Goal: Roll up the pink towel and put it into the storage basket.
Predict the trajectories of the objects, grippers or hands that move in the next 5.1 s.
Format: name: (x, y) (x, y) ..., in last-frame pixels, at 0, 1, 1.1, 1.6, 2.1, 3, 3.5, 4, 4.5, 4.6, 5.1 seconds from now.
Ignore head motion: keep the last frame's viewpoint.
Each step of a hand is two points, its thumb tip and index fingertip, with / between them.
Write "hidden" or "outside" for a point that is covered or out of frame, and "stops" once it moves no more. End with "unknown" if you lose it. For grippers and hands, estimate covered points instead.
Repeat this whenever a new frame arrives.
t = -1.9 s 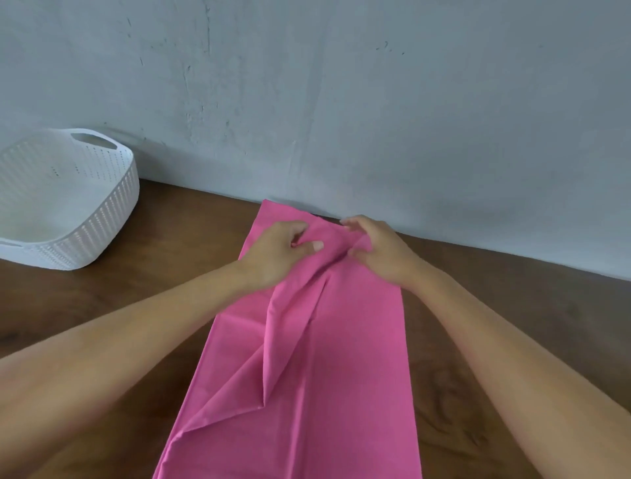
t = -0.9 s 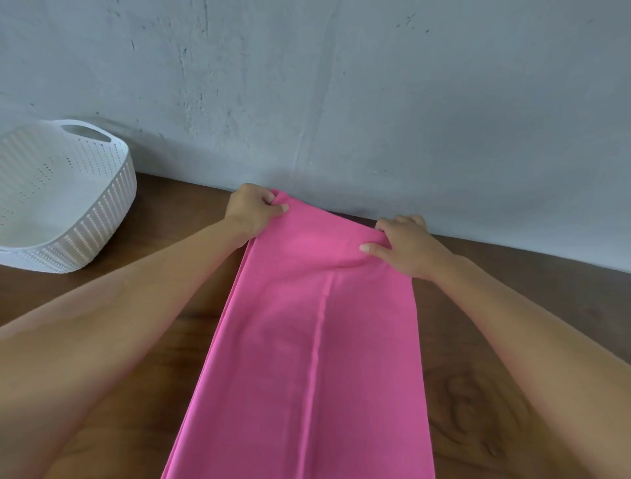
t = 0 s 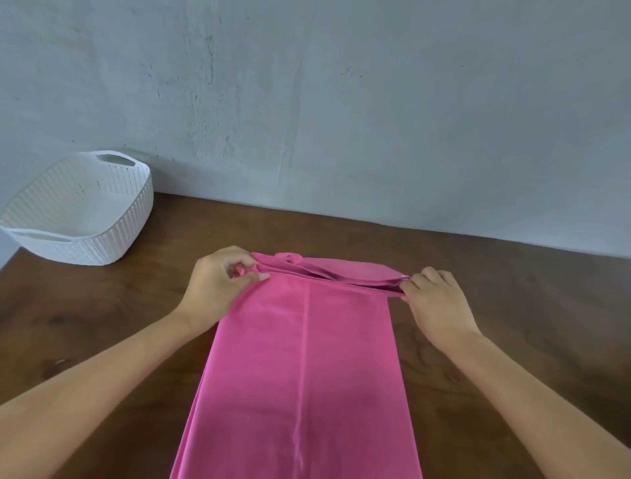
pink towel: (301, 390) (288, 464) (295, 476) outside outside outside outside outside (375, 449) (376, 442) (371, 367)
left hand: (265, 277)/(258, 278) (239, 351)/(225, 373) (242, 374)/(224, 399) outside outside outside outside (290, 395)/(286, 400) (295, 318)/(281, 325) (297, 306)/(284, 312) (310, 253)/(292, 260)
right hand: (416, 304)/(411, 295) (399, 387)/(404, 383) (406, 410)/(412, 404) outside outside outside outside (465, 400)/(463, 400) (443, 331)/(445, 334) (441, 319)/(444, 325) (432, 269)/(435, 277)

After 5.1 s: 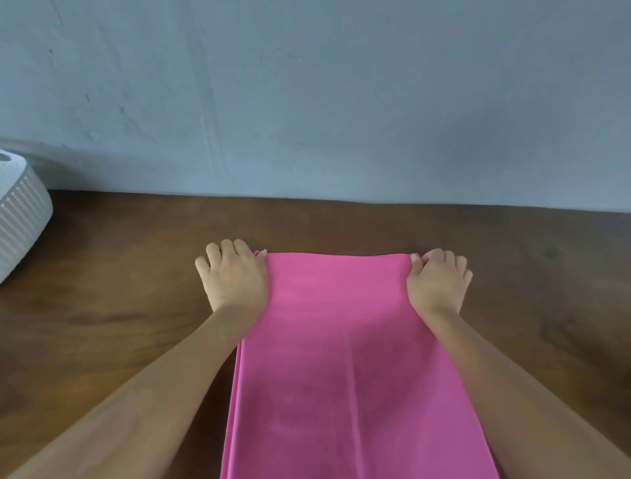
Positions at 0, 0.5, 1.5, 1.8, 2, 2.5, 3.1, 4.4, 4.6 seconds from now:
pink towel: (350, 380) (341, 306) (349, 374) (349, 374) (349, 374) (349, 374) (349, 374) (341, 412) (344, 418)
left hand: (258, 251)/(239, 261) (267, 202)/(247, 213) (362, 307)/(345, 284) (370, 330)/(350, 290) (368, 328)/(349, 290) (367, 330)/(347, 293) (367, 339)/(354, 307) (460, 380)/(454, 363) (449, 371)/(443, 356)
right hand: (420, 256)/(425, 265) (409, 210)/(414, 214) (387, 226)/(399, 208) (394, 280)/(401, 249) (411, 310)/(418, 273) (466, 443)/(472, 385) outside outside outside

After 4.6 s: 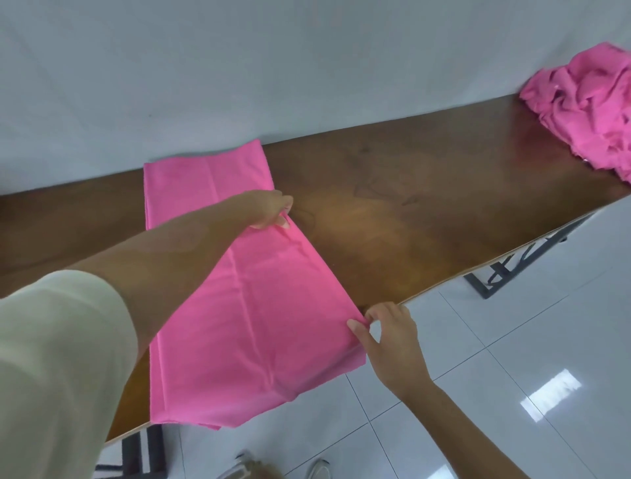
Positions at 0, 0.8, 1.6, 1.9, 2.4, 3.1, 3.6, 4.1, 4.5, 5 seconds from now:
pink towel: (246, 291) (260, 309) (209, 322) (223, 286) (200, 326) (208, 312) (206, 317) (202, 316) (196, 314) (196, 314)
left hand: (286, 223)/(279, 215) (250, 188)/(246, 175) (125, 232)/(138, 221) (125, 255)/(134, 237) (225, 342)/(233, 303) (228, 347)/(235, 309) (228, 347)/(234, 309) (229, 346)/(234, 308) (223, 341)/(223, 303) (226, 353)/(225, 312)
right hand: (349, 319)/(363, 328) (369, 343)/(375, 347) outside outside (239, 476)/(256, 454) (265, 420)/(266, 424) (298, 449)/(293, 439) (301, 441)/(294, 447) (298, 394)/(292, 393) (265, 319)/(259, 310)

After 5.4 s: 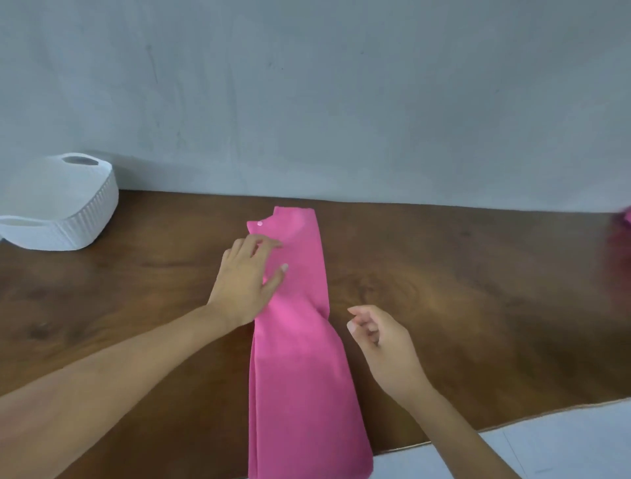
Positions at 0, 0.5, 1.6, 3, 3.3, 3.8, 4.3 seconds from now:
pink towel: (299, 360) (302, 339) (289, 299) (294, 304) (293, 309) (290, 334) (295, 373)
left hand: (282, 266)/(278, 248) (261, 232)/(247, 232) (301, 230)/(288, 228) (289, 201)/(285, 205) (289, 215)/(286, 215) (294, 220)/(285, 218) (284, 294)/(272, 292)
right hand: (353, 326)/(348, 313) (330, 285)/(327, 276) (318, 211)/(290, 213) (331, 211)/(326, 211) (339, 213)/(335, 211) (349, 242)/(345, 233) (337, 311)/(338, 310)

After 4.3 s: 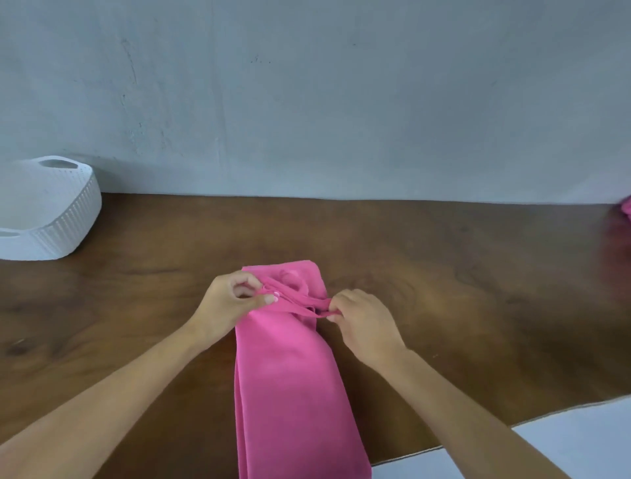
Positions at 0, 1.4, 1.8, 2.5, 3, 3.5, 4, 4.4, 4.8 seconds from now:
pink towel: (291, 380) outside outside outside (351, 454) (352, 427) (358, 395) (358, 382) (352, 348)
left hand: (276, 301)/(264, 299) outside outside (367, 478)/outside (325, 384)/(311, 395) (318, 317)/(297, 318) (335, 294)/(325, 273) (370, 314)/(352, 280) (362, 278)/(350, 251)
right hand: (332, 316)/(334, 315) outside outside (450, 459)/(451, 463) (388, 380)/(386, 368) (366, 318)/(374, 316) (361, 285)/(368, 289) (356, 258)/(364, 260) (363, 231)/(369, 245)

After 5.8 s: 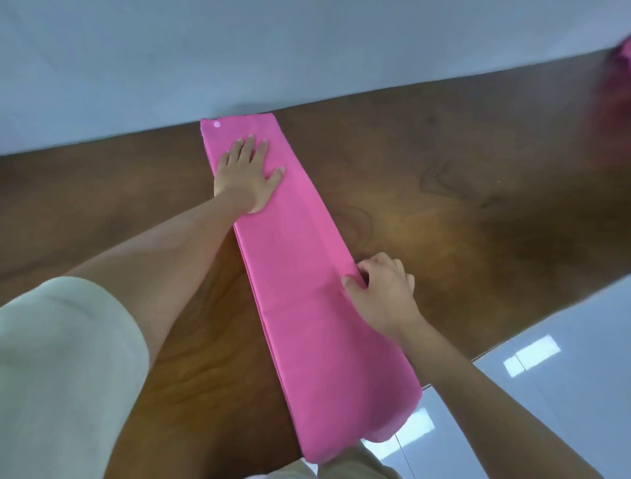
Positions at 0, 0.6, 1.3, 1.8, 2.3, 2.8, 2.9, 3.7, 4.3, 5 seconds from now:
pink towel: (304, 286) (309, 274) (325, 272) (329, 264) (335, 265) (334, 258) stops
left hand: (279, 166)/(263, 140) (260, 179)/(237, 154) (217, 215)/(172, 200) (210, 242)/(144, 254) (344, 259)/(336, 219) (348, 264)/(340, 222) (338, 261)/(325, 220) (90, 257)/(61, 221) (233, 248)/(221, 213) (276, 245)/(262, 211)
right hand: (345, 273)/(356, 284) (402, 345)/(433, 388) (439, 257)/(467, 280) (418, 212)/(443, 224) (393, 234)/(393, 219) (367, 258)/(373, 224) (351, 257)/(364, 223) (257, 257)/(290, 215) (262, 246)/(276, 212) (373, 245)/(384, 209)

